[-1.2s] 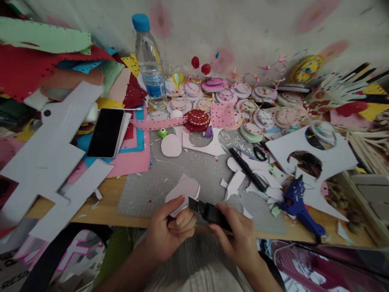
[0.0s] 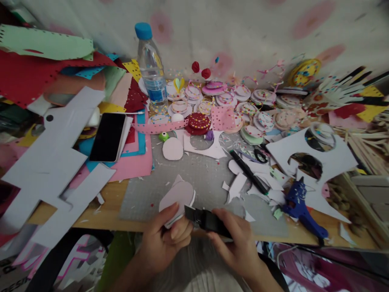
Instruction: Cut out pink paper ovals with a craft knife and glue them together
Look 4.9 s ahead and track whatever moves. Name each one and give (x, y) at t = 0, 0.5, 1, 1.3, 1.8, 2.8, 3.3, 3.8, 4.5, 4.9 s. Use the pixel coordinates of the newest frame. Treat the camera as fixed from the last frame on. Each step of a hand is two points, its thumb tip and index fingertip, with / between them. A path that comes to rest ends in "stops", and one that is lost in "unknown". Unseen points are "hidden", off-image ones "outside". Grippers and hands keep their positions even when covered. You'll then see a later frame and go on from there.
black craft knife: (210, 221) (212, 220) (217, 217) (212, 225) (229, 201) (227, 200) (234, 194) (241, 189) (249, 188) (248, 190)
pale pink paper oval: (177, 200) (180, 204) (172, 206) (178, 207) (185, 216) (189, 202) (181, 193) (211, 202) (224, 196) (223, 195)
left hand: (180, 205)/(164, 236) (179, 211)/(164, 240) (174, 211)/(158, 243) (180, 213)/(162, 245) (190, 225)/(186, 237) (175, 189)/(175, 202) (170, 205)/(173, 209) (201, 186)/(197, 193) (196, 178)/(195, 185) (167, 174)/(164, 175)
right hand: (210, 231)/(209, 218) (211, 230)/(212, 215) (216, 225)/(215, 214) (211, 236)/(211, 220) (223, 205)/(218, 207) (209, 201)/(212, 202) unknown

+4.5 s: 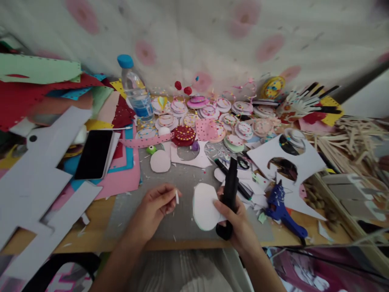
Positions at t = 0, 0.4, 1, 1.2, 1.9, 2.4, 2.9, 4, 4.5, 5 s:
black craft knife: (229, 197) (229, 199) (218, 203) (217, 209) (213, 211) (212, 208) (216, 202) (217, 236) (218, 236) (216, 233)
pale pink paper oval: (207, 206) (207, 206) (182, 206) (182, 208) (178, 223) (179, 217) (186, 220) (183, 212) stops
left hand: (179, 191)/(179, 198) (153, 189)/(151, 190) (180, 202)/(184, 201) (182, 205)/(185, 201) (192, 217)/(182, 201) (193, 211)/(185, 204) (189, 237)/(193, 209) (180, 219)/(194, 206) (185, 220)/(196, 207) (185, 218)/(194, 207)
right hand: (215, 201)/(219, 196) (215, 201)/(219, 197) (207, 208)/(207, 207) (202, 217)/(206, 215) (197, 221)/(204, 220) (197, 215)/(203, 215) (200, 207)/(206, 208) (218, 250)/(215, 234) (219, 248)/(216, 233) (214, 241)/(213, 230)

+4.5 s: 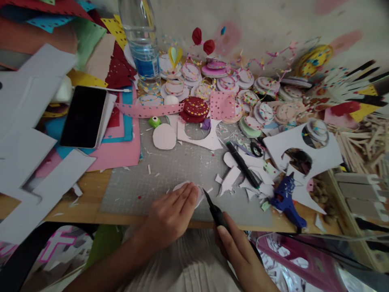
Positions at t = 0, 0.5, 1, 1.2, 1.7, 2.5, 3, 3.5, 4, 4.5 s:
black craft knife: (219, 218) (217, 216) (215, 214) (210, 211) (214, 210) (225, 206) (219, 205) (226, 196) (216, 193) (215, 191)
pale pink paper oval: (189, 195) (190, 194) (191, 194) (189, 194) (186, 195) (190, 213) (189, 219) (179, 204) (179, 208) (177, 202)
left hand: (189, 202)/(203, 191) (191, 201)/(201, 190) (190, 202)/(200, 191) (184, 201)/(199, 190) (179, 201)/(194, 191) (184, 223)/(200, 215) (186, 234)/(204, 227) (177, 204)/(184, 197) (180, 210)/(190, 201) (176, 197)/(178, 189)
right hand: (220, 230)/(215, 214) (217, 224)/(212, 211) (214, 220)/(210, 208) (211, 219)/(207, 208) unknown

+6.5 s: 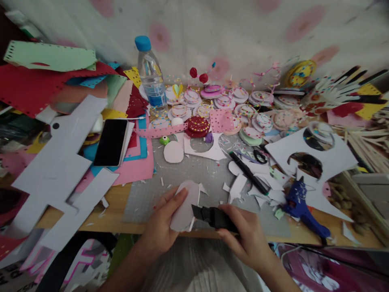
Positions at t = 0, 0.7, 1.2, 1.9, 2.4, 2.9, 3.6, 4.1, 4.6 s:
black craft knife: (216, 218) (215, 218) (232, 193) (236, 198) (237, 199) (237, 197) (240, 195) (229, 184) (225, 185)
pale pink paper oval: (185, 206) (181, 206) (175, 221) (195, 202) (198, 207) (199, 206) (215, 220) (203, 191) (181, 190)
left hand: (196, 211)/(194, 190) (190, 202)/(186, 197) (183, 195)/(181, 211) (192, 206)/(197, 214) (192, 206)/(196, 222) (195, 205)/(196, 220) (194, 208)/(197, 219) (193, 187)/(192, 201) (185, 187)/(177, 211)
right hand: (217, 227)/(215, 214) (214, 225)/(213, 215) (229, 199)/(228, 198) (217, 197)/(217, 201) (221, 204)/(223, 199) (223, 204)/(227, 202) (222, 206)/(227, 202) (220, 185)/(219, 183) (220, 187)/(216, 194)

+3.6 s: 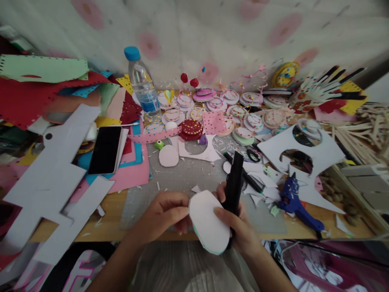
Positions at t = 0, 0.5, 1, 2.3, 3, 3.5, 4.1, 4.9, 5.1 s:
black craft knife: (233, 195) (222, 185) (218, 186) (199, 222) (209, 215) (197, 223) (199, 219) (217, 197) (216, 197)
pale pink paper oval: (209, 221) (197, 194) (176, 194) hidden (172, 194) (174, 198) (175, 201) (180, 210) (184, 209)
left hand: (189, 211)/(192, 222) (187, 190)/(187, 204) (179, 191)/(173, 216) unknown
right hand: (215, 207)/(221, 203) (213, 187)/(213, 185) (213, 189)/(211, 195) (199, 232)/(199, 217) (208, 225)/(207, 212) (197, 235)/(197, 218) (198, 229)/(198, 214) (204, 198)/(200, 199) (198, 200)/(204, 201)

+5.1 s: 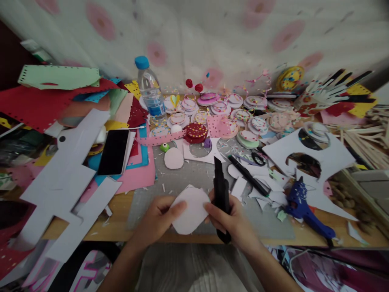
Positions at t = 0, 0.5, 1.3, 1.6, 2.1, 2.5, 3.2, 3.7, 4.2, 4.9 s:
black craft knife: (222, 199) (224, 191) (232, 192) (233, 192) (232, 190) (224, 200) (218, 203) (219, 200) (219, 200) (225, 202)
pale pink paper oval: (190, 210) (191, 193) (174, 161) (174, 166) (192, 185) (192, 213) (188, 218) (190, 215) (190, 208) (193, 213)
pale pink paper oval: (174, 158) (174, 158) (174, 158) (180, 149) (203, 163) (197, 189) (189, 200) hidden hidden (193, 198)
left hand: (186, 203)/(184, 218) (180, 192)/(181, 192) (176, 163)/(164, 151) (178, 162)/(168, 155) (196, 177)/(185, 173) (194, 205)/(189, 195) (190, 211)/(187, 205) (192, 211)/(188, 204) (183, 202)/(183, 196) (187, 206)/(189, 203)
right hand: (204, 201)/(209, 203) (212, 187)/(213, 192) (222, 190)/(217, 196) (223, 189)/(218, 195) (214, 197)/(213, 193) (204, 209)/(205, 207) (197, 213)/(200, 206) (199, 201)/(203, 213) (201, 201)/(202, 200) (203, 208)/(208, 207)

